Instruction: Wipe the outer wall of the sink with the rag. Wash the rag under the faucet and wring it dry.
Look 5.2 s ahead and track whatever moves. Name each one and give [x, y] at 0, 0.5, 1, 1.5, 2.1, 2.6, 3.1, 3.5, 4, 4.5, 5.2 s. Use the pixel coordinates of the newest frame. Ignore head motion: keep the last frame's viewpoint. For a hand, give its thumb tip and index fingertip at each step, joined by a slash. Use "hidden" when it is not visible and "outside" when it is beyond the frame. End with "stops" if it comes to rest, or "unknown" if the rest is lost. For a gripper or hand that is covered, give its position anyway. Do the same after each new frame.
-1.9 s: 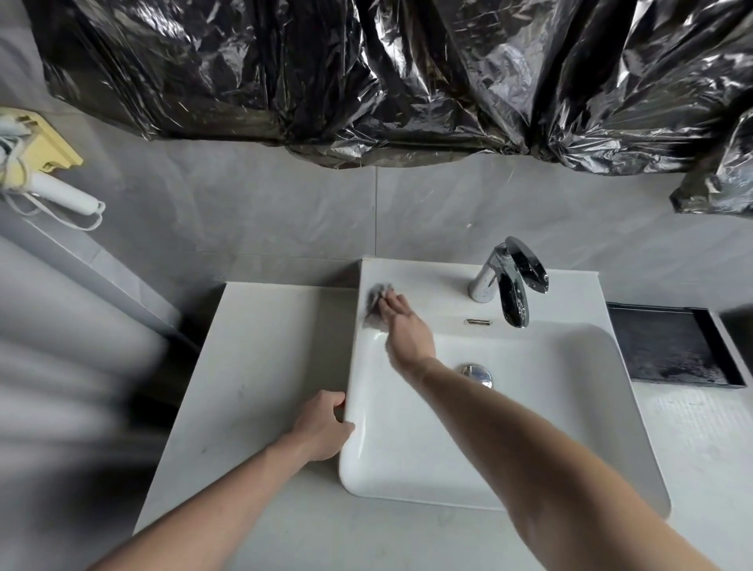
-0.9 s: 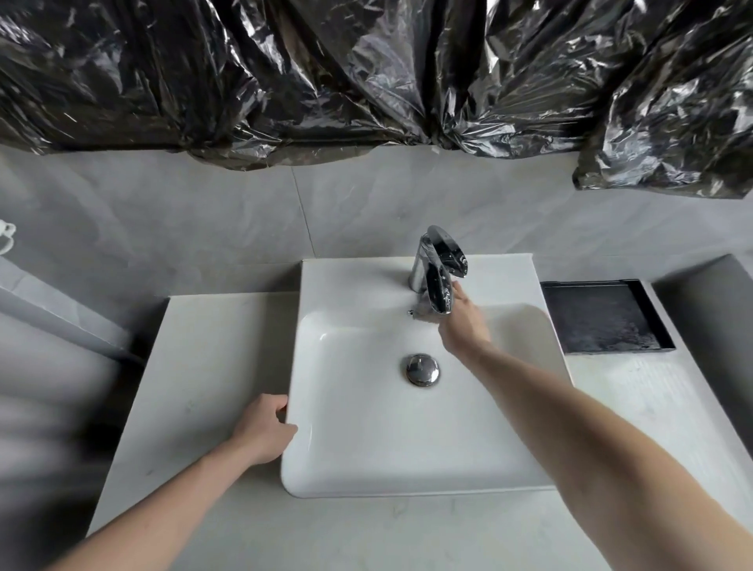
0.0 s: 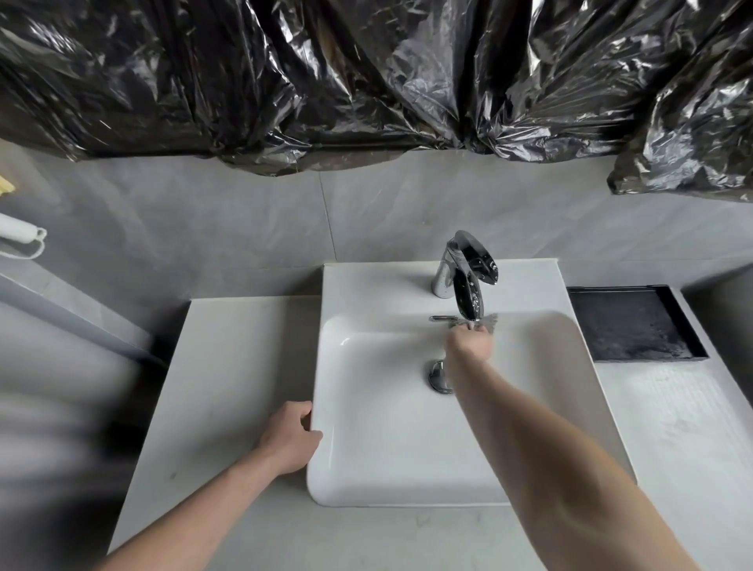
gray rag: [475, 324] [333, 352] [373, 478] [538, 481] [571, 421] [511, 480] [518, 474] [521, 439] [476, 366] [464, 375] [462, 353]
left hand: [314, 434]/[319, 428] [316, 432]/[326, 423] [317, 436]/[316, 429] [318, 437]/[319, 436] [314, 439]/[328, 422] [450, 502]/[451, 451] [461, 451]/[481, 470] [454, 412]/[442, 429] [459, 352]/[452, 350] [458, 332]/[453, 325] [447, 334]/[443, 329]
right hand: [464, 327]/[463, 326] [348, 380]/[339, 377] [416, 482]/[374, 475] [582, 490]/[552, 489] [608, 432]/[575, 410] [540, 479]/[529, 488] [570, 439]/[551, 477] [544, 392]/[567, 424] [502, 290]/[507, 285] [487, 267]/[484, 268] [478, 354]/[467, 352]

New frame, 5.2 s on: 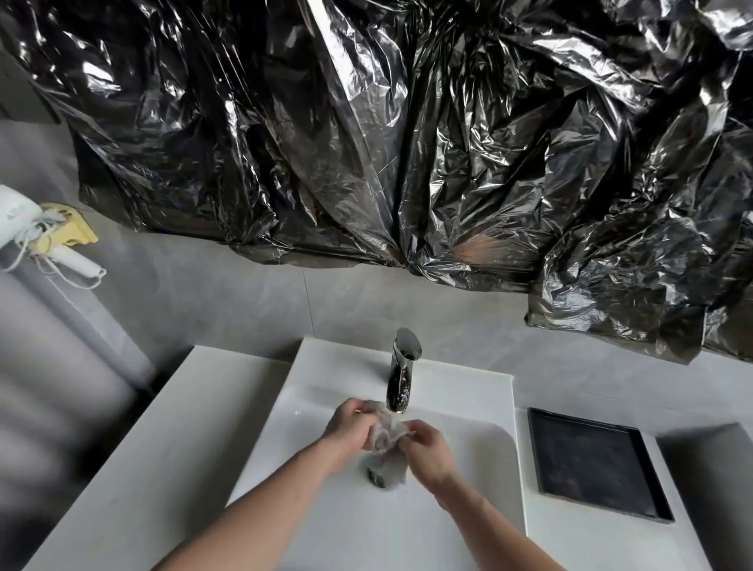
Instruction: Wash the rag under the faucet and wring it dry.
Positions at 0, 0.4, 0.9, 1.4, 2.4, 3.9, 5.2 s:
gray rag: [387, 443] [395, 441] [386, 436] [397, 431] [390, 431] [382, 434] [392, 439]
left hand: [377, 421]/[378, 416] [383, 435]/[389, 416] [371, 427]/[373, 412] [387, 425]/[390, 433] [361, 432]/[379, 433] [377, 413]/[376, 411] [374, 416]/[371, 427]
right hand: [402, 448]/[392, 443] [390, 429]/[391, 434] [400, 438]/[404, 448] [387, 448]/[401, 422] [400, 443]/[393, 441] [393, 426]/[392, 441] [396, 437]/[391, 442]

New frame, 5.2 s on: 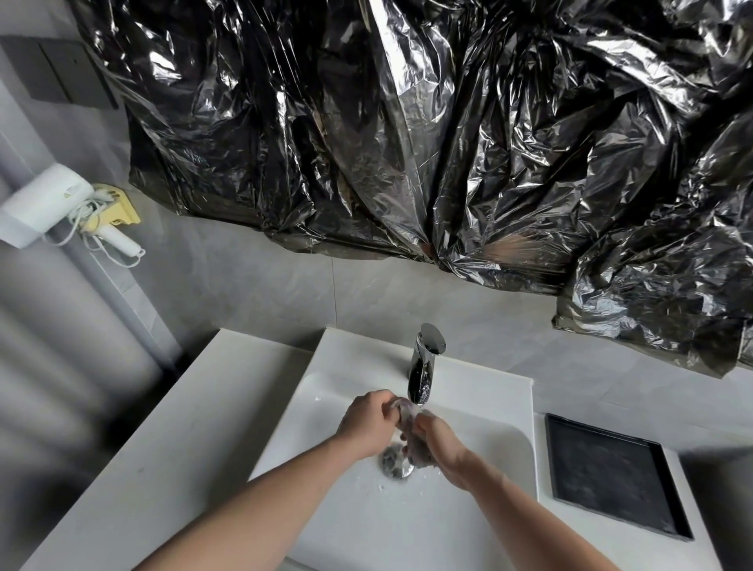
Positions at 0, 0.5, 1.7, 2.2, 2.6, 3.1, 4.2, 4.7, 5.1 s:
gray rag: [411, 430] [413, 417] [410, 425] [453, 467] [443, 490] [438, 438] [436, 431] [435, 438] [435, 454]
left hand: [394, 406]/[390, 417] [407, 401]/[409, 396] [409, 372]/[444, 340] [401, 420]/[443, 387] [413, 496]/[457, 464] [414, 432]/[421, 429] [406, 428]/[411, 425] [407, 442]/[420, 427] [420, 450]/[433, 440]
right hand: [415, 428]/[410, 433] [408, 433]/[411, 439] [391, 424]/[402, 436] [440, 497]/[450, 483] [434, 525]/[446, 518] [455, 447]/[444, 448] [451, 445]/[445, 453] [443, 460]/[446, 464] [411, 516]/[441, 480]

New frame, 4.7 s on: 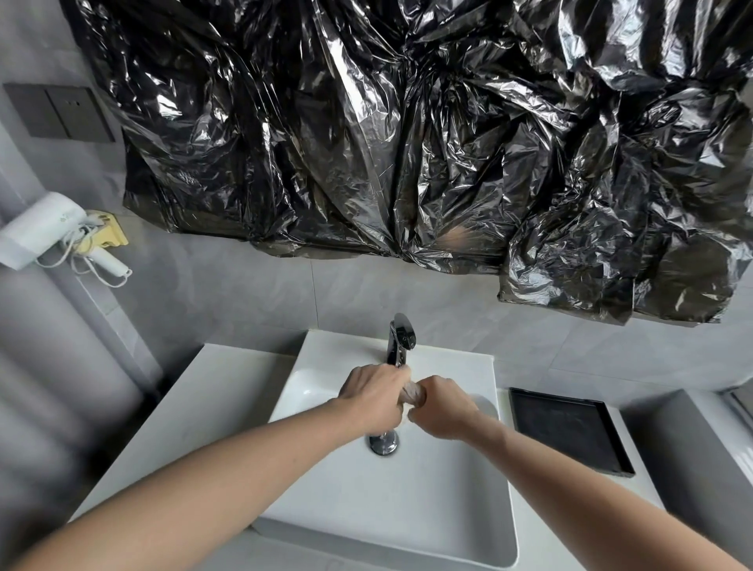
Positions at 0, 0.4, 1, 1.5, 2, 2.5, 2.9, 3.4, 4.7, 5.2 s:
gray rag: [411, 393] [411, 398] [409, 405] [409, 418] [409, 437] [412, 431] [421, 439] [417, 432] [412, 486] outside
left hand: [388, 397]/[398, 386] [399, 402]/[409, 389] [390, 414]/[396, 414] [402, 434]/[400, 437] [404, 452]/[399, 452] [391, 429]/[390, 423] [384, 428]/[388, 427] [397, 417]/[399, 424] [413, 461]/[395, 463] [410, 551]/[420, 506]
right hand: [419, 411]/[422, 413] [396, 444]/[416, 411] [424, 416]/[408, 412] [417, 422]/[414, 421] [422, 437]/[419, 438] [414, 441]/[430, 437] [440, 417]/[438, 441] [443, 422]/[436, 425] [453, 482]/[447, 447] [450, 547]/[435, 490]

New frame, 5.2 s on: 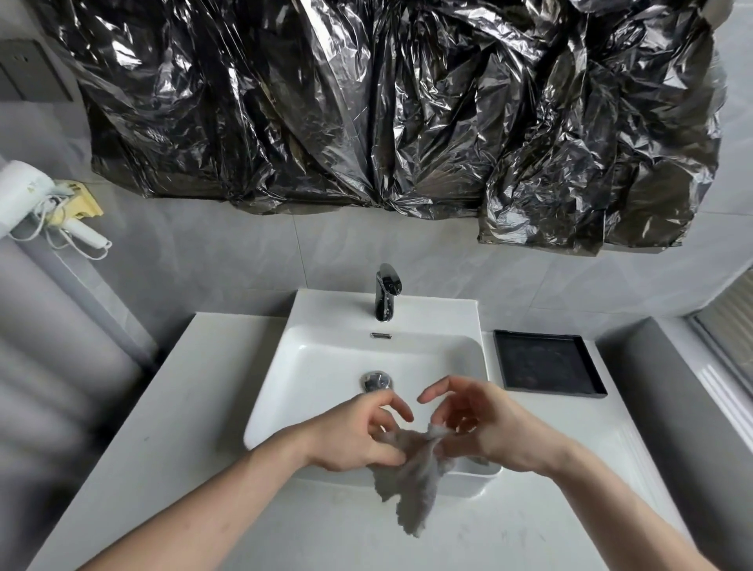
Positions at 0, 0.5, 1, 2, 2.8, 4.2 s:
gray rag: [414, 473] [396, 484] [402, 548] outside outside [553, 427]
left hand: [404, 457]/[412, 421] [397, 474]/[407, 452] [372, 487]/[369, 490] outside outside [551, 427]/[529, 419]
right hand: [439, 449]/[424, 404] [436, 476]/[429, 464] [447, 526]/[446, 529] outside [416, 544]/[419, 563] [573, 424]/[569, 418]

